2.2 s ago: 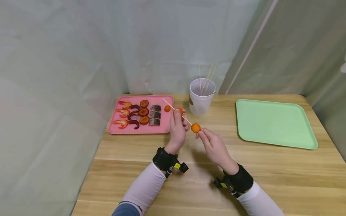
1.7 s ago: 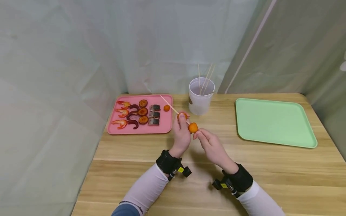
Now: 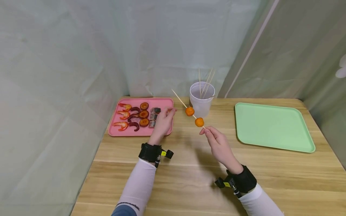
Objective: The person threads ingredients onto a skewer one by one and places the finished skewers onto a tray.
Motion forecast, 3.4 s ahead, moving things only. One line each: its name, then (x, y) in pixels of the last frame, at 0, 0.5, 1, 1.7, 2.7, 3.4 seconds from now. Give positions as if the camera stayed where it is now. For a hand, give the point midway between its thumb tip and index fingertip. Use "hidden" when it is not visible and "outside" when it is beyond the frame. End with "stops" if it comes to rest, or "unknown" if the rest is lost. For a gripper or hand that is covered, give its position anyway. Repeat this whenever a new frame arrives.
orange meatball: (167, 111) (167, 111) (168, 110) (169, 113) (166, 99) hidden
left hand: (169, 109) (161, 107) (163, 110) (164, 113) (162, 94) unknown

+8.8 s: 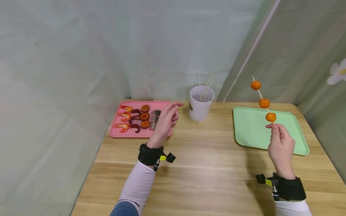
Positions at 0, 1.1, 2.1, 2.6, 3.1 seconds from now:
wooden skewer: (264, 102) (294, 130) (295, 133) (293, 133) (295, 135)
orange meatball: (271, 117) (298, 139) (298, 141) stops
orange meatball: (264, 103) (293, 129) stops
orange meatball: (256, 85) (287, 118) stops
right hand: (266, 126) (298, 147) (302, 150) (302, 149) unknown

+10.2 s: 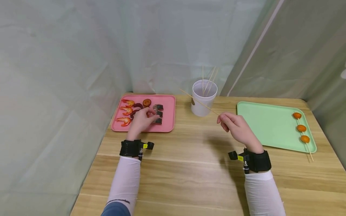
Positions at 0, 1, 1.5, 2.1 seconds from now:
gray fish piece: (157, 121) (156, 120) (156, 119) (166, 100)
left hand: (150, 115) (150, 122) (152, 120) (157, 101)

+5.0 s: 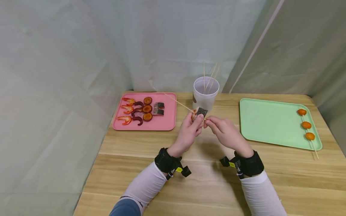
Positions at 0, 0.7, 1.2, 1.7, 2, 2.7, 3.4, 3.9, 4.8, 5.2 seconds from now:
wooden skewer: (185, 107) (187, 104) (184, 104) (197, 92) (195, 93) (194, 95) (191, 98) stops
gray fish piece: (201, 113) (200, 112) (199, 111) (208, 104) (208, 105) (206, 105) (204, 107) stops
gray fish piece: (158, 112) (158, 112) (158, 112) (158, 112) (158, 112) (158, 112) (159, 113) (160, 113) (163, 115) (165, 110)
left hand: (196, 116) (196, 115) (195, 114) (186, 109) (168, 107) (154, 109) (153, 110) (154, 112) (159, 115) (160, 108)
right hand: (200, 125) (199, 123) (199, 121) (207, 115) (207, 115) (206, 116) stops

